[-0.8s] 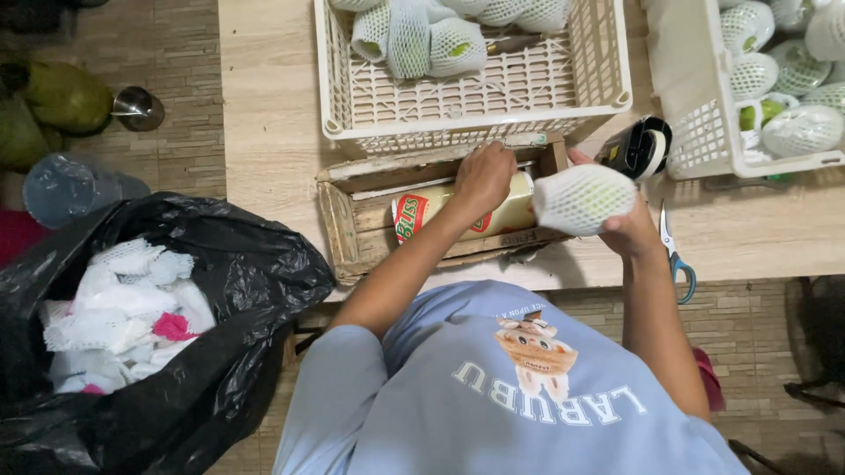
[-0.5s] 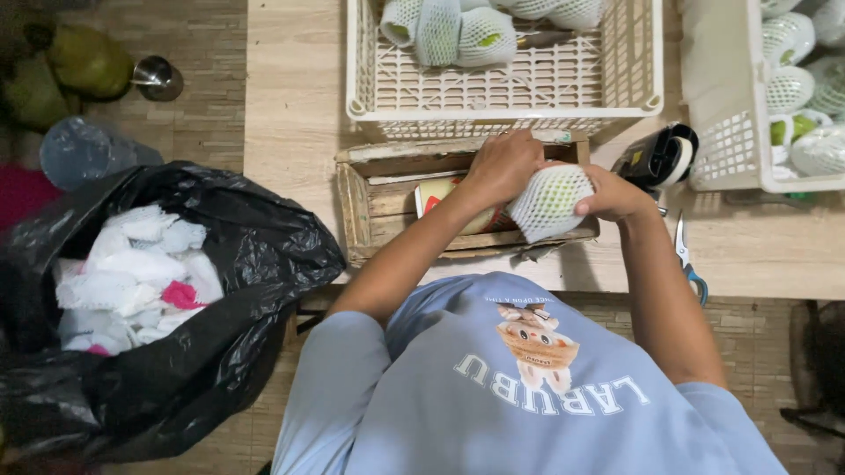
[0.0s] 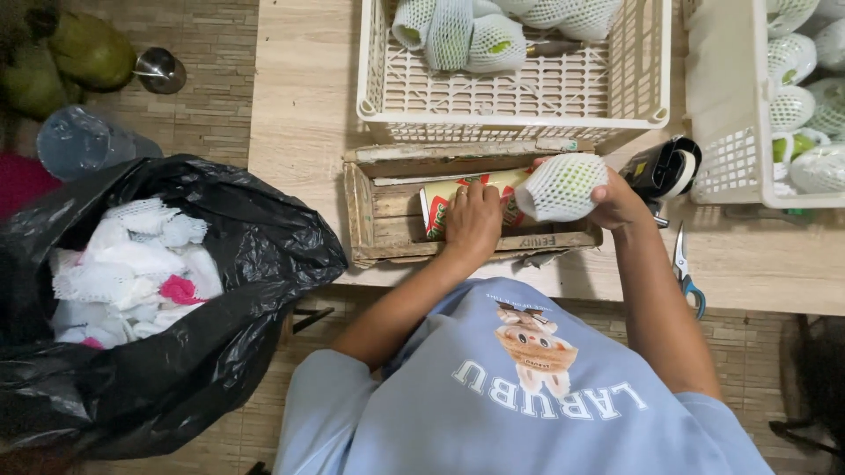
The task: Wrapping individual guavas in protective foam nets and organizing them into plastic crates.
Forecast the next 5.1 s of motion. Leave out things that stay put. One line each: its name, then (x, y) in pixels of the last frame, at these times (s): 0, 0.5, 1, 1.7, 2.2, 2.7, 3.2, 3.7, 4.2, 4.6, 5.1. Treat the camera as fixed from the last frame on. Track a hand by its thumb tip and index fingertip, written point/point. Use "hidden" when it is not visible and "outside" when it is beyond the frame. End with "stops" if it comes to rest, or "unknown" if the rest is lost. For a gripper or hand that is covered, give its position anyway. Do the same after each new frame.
guava in white foam net: (564, 186) (564, 172) (568, 172) (569, 164) (572, 159) (581, 160) (580, 174) (517, 202) (503, 192) (505, 179) (510, 164)
roll of cling film: (491, 205) (498, 206) (494, 205) (493, 203) (496, 197) (492, 194) (480, 200) (480, 197) (480, 209) (481, 190) (491, 193)
left hand: (504, 207)/(492, 202) (502, 206)/(490, 186) (462, 203)/(455, 200) (469, 186)/(461, 188) (449, 210)/(446, 199) (441, 162)/(437, 159) (514, 184)/(540, 137) (545, 117)/(547, 128) (586, 146)/(577, 150) (534, 232)/(517, 234) (498, 161)/(490, 164)
right hand: (591, 197)/(544, 160) (593, 174)/(556, 141) (600, 168)/(570, 136) (605, 159)/(574, 126) (615, 156)/(577, 124) (623, 153)/(585, 123) (640, 165)/(591, 117) (535, 204)/(518, 182) (532, 160)/(501, 185) (557, 144)/(500, 162) (524, 156)/(510, 155)

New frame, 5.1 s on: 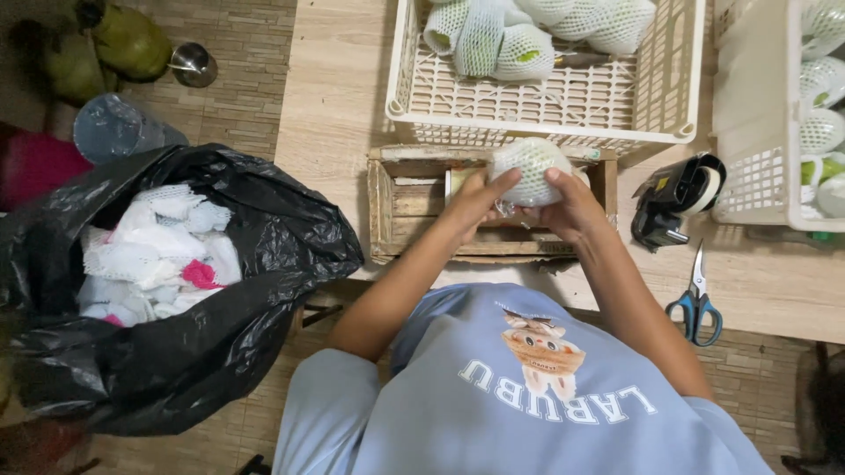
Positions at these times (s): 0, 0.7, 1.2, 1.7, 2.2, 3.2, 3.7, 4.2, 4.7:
guava in white foam net: (529, 173) (533, 178) (521, 194) (524, 201) (521, 193) (526, 206) (511, 193) (548, 186) (565, 192)
blue-handled scissors: (696, 293) (696, 293) (696, 293) (692, 297) (693, 293) (564, 188) (638, 251) (696, 301) (688, 273)
left hand: (519, 168)/(510, 172) (541, 210)/(522, 154) (510, 205)/(504, 200) (520, 203)/(519, 185) (515, 195)/(513, 182) (525, 195)/(515, 187) (494, 185)/(498, 168) (538, 196)/(553, 162) (570, 229)/(556, 185)
right hand: (544, 166)/(531, 164) (591, 176)/(532, 191) (527, 212)/(531, 171) (682, 304)/(706, 327) (683, 312)/(700, 318) (581, 218)/(584, 179) (561, 176)/(558, 187) (684, 310)/(685, 325) (598, 268)/(582, 230)

